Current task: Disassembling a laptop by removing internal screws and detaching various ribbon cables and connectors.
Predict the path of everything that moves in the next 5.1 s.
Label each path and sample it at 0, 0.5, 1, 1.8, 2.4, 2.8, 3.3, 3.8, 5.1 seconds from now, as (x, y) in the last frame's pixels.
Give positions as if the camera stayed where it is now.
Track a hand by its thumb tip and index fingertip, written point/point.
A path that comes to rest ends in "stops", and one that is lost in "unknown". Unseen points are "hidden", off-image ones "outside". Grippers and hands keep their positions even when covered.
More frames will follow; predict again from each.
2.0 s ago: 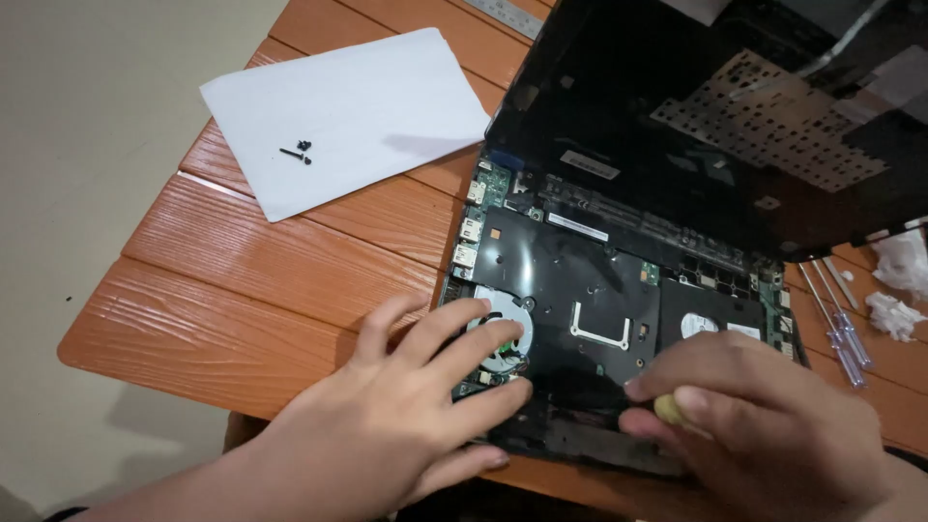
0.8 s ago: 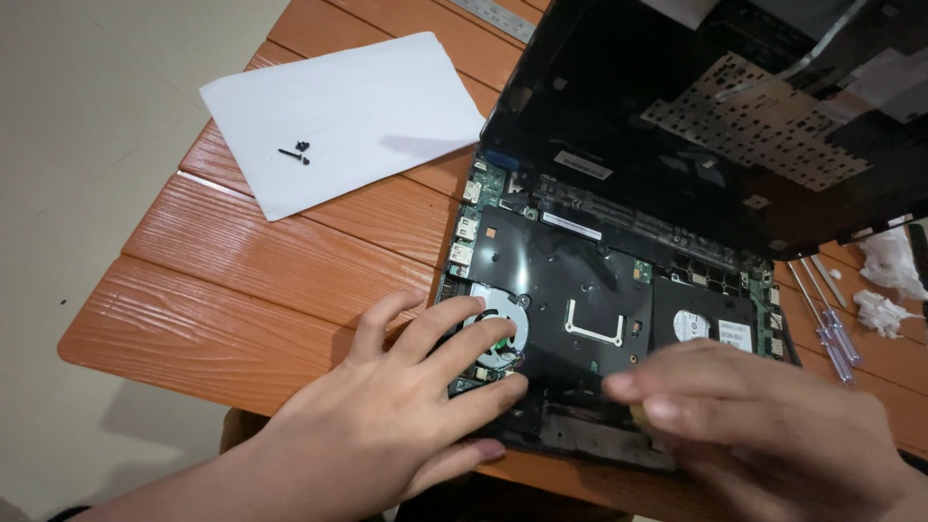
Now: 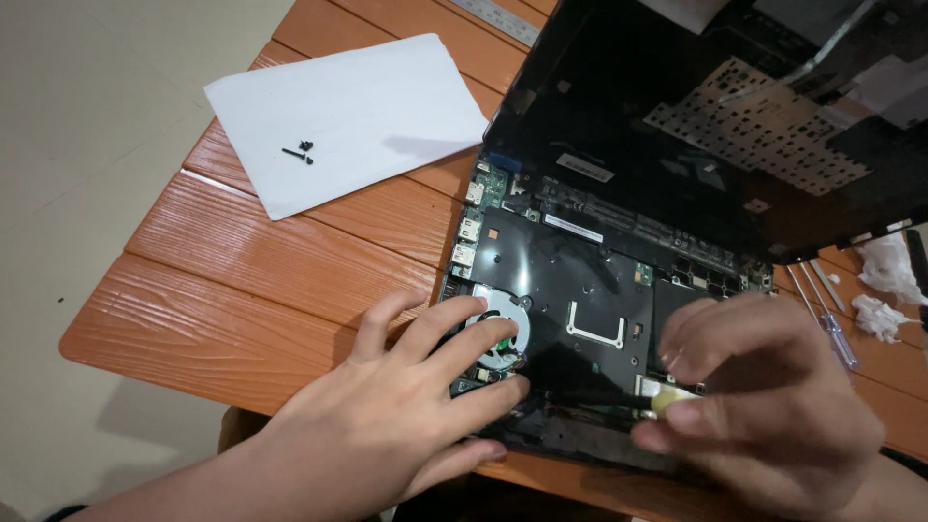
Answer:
black screwdriver with yellow cap: (626, 400) (620, 394) (624, 387) (632, 387) (634, 384) (625, 318) hidden hidden hidden
right hand: (643, 434)/(680, 416) (664, 414)/(668, 401) (655, 404)/(682, 380) (641, 418)/(681, 393) (630, 407)/(670, 388) (628, 341)/(630, 289) (594, 415)/(583, 393) (555, 406)/(552, 388) (554, 408)/(547, 384)

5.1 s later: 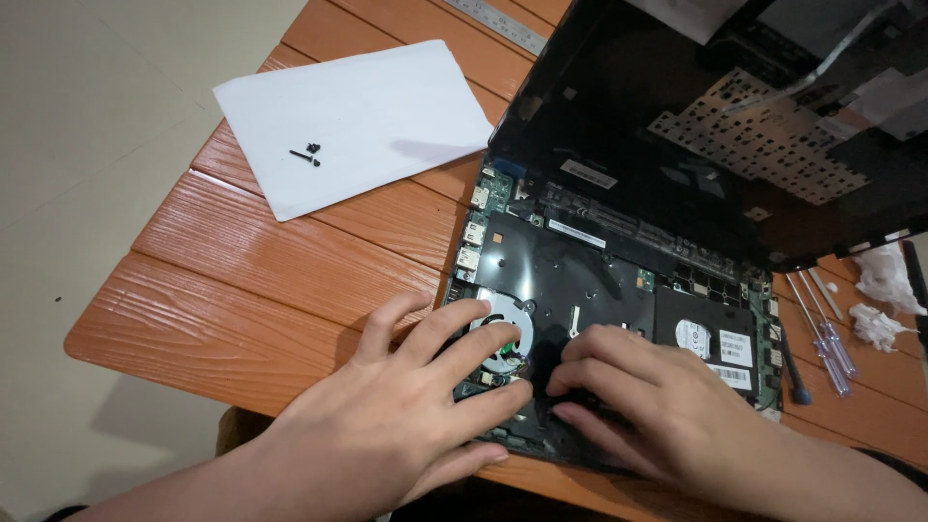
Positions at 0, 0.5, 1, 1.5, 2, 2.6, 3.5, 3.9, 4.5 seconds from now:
black screwdriver with yellow cap: hidden hidden hidden hidden (682, 383) (690, 372) (676, 363) (670, 359) (682, 358)
white paper sheet: (354, 126) (354, 126) (354, 126) (354, 126) (346, 112) (360, 130) (346, 220) (323, 236) (323, 236)
left hand: (502, 451)/(515, 390) (503, 450)/(515, 390) (527, 471)/(528, 442) (531, 478)/(525, 470) (399, 198)/(436, 169) (392, 228)/(397, 231) (293, 338)/(326, 344) (273, 281)/(281, 283) (289, 287)/(301, 282)
right hand: (558, 411)/(550, 387) (580, 388)/(572, 381) (570, 480)/(546, 443) (540, 458)/(557, 443) (574, 500)/(535, 415) (581, 508)/(544, 424) (555, 445)/(541, 439) (561, 437)/(540, 430) (576, 430)/(548, 427)

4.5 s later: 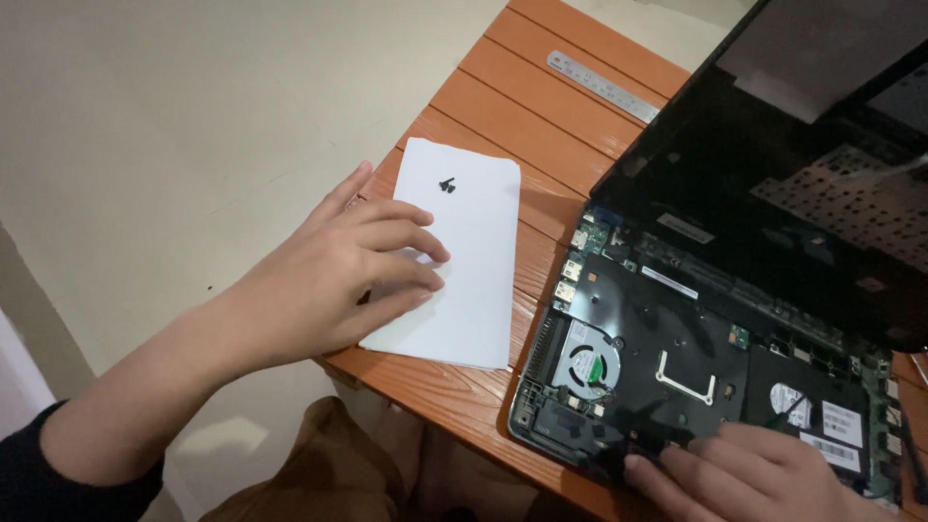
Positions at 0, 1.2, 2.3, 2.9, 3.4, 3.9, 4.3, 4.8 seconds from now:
black screwdriver with yellow cap: (777, 418) (815, 397) hidden hidden outside (840, 492) (843, 503) (809, 468)
left hand: (428, 298)/(433, 296) outside/(670, 423) outside/(670, 433) outside/(673, 429) outside/(683, 434) outside/(690, 432) outside/(683, 432) (558, 520)/(677, 436)
right hand: (657, 473)/(630, 463) (802, 403)/(773, 385) outside unknown

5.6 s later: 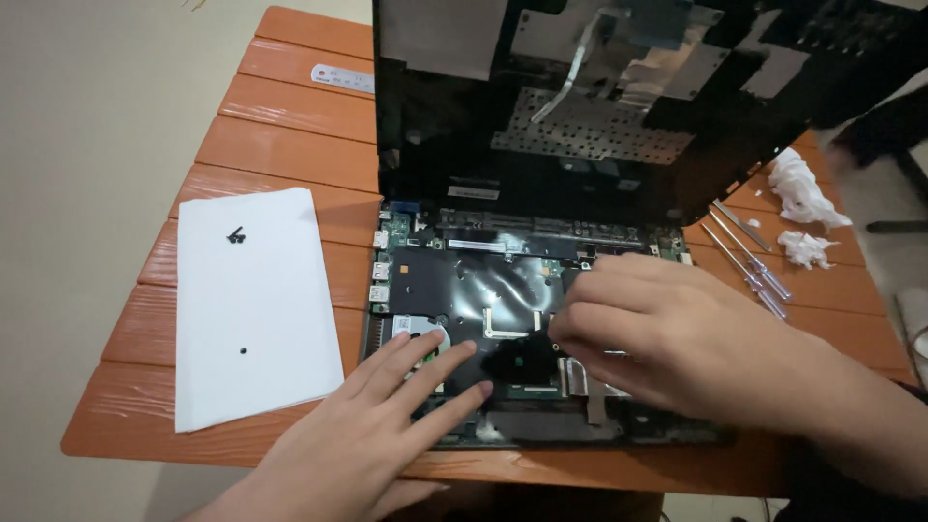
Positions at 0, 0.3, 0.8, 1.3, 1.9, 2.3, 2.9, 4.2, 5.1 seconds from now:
black screwdriver with yellow cap: (548, 335) (540, 322) (521, 326) (505, 330) (520, 330) (505, 333) (518, 329) (510, 330) hidden
right hand: (561, 352)/(571, 340) (557, 337)/(544, 301) (535, 344)/(520, 328) (533, 348)/(516, 338) (521, 335)/(585, 333) (495, 342)/(544, 343) (491, 297)/(581, 321) (510, 316)/(531, 297) (495, 323)/(473, 308)

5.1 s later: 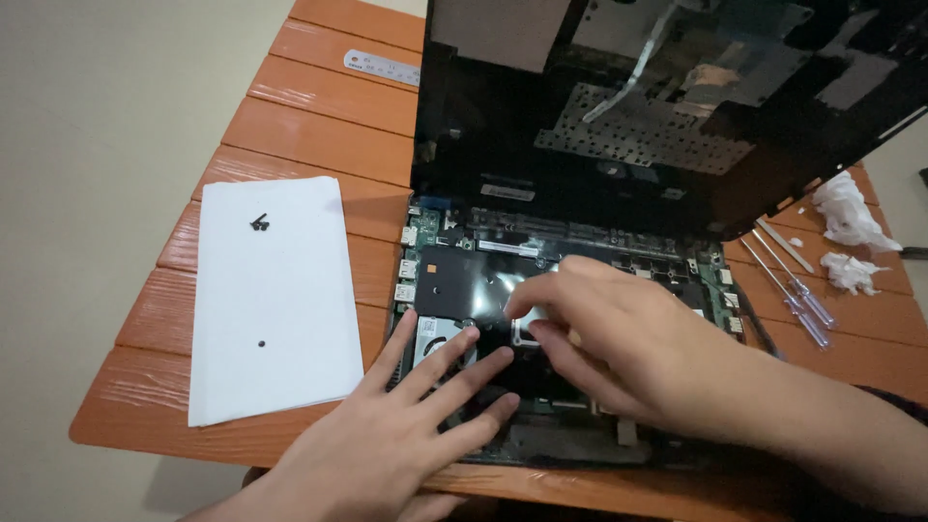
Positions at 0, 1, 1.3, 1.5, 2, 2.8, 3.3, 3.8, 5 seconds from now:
black screwdriver with yellow cap: hidden hidden (551, 337) (575, 328) (553, 345) (573, 352) (571, 343) (560, 337) (559, 343)
left hand: (468, 503)/(512, 403) (472, 505)/(514, 402) (476, 509)/(516, 404) (473, 508)/(517, 402) (503, 453)/(513, 358) (561, 367)/(587, 346) (567, 363)/(568, 346) (571, 355)/(526, 349) (562, 361)/(551, 345)
right hand: (538, 333)/(514, 314) (533, 362)/(547, 354) (541, 322)/(565, 316) (579, 318)/(638, 321) (559, 351)/(606, 349) (562, 372)/(560, 329) (603, 378)/(613, 349) (598, 370)/(597, 340) (613, 383)/(591, 350)

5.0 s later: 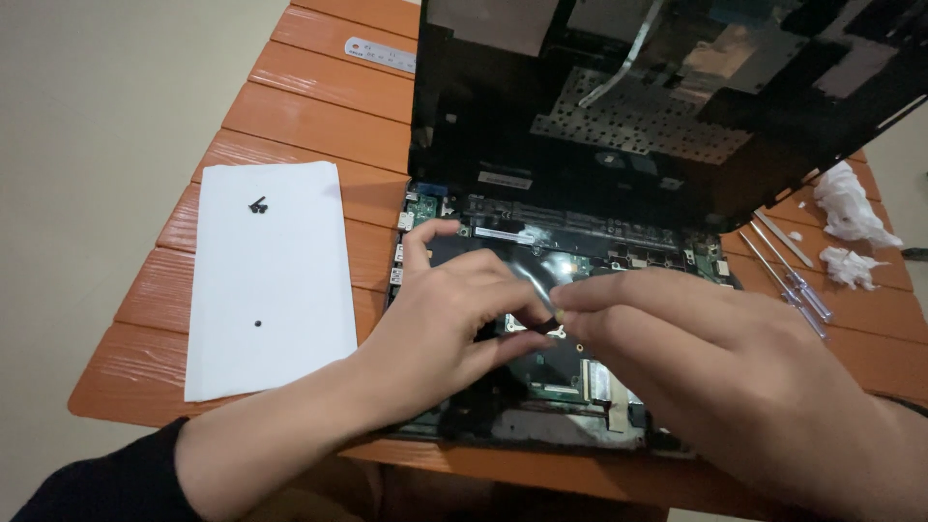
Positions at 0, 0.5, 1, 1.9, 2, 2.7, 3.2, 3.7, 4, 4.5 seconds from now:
right hand: (599, 361)/(578, 328) (543, 336)/(645, 374) (517, 349)/(624, 345) (591, 350)/(581, 316) (598, 346)/(585, 316) (578, 350)/(588, 316) (586, 355)/(586, 315) (590, 354)/(588, 319) (581, 360)/(592, 321) (578, 369)/(573, 312)

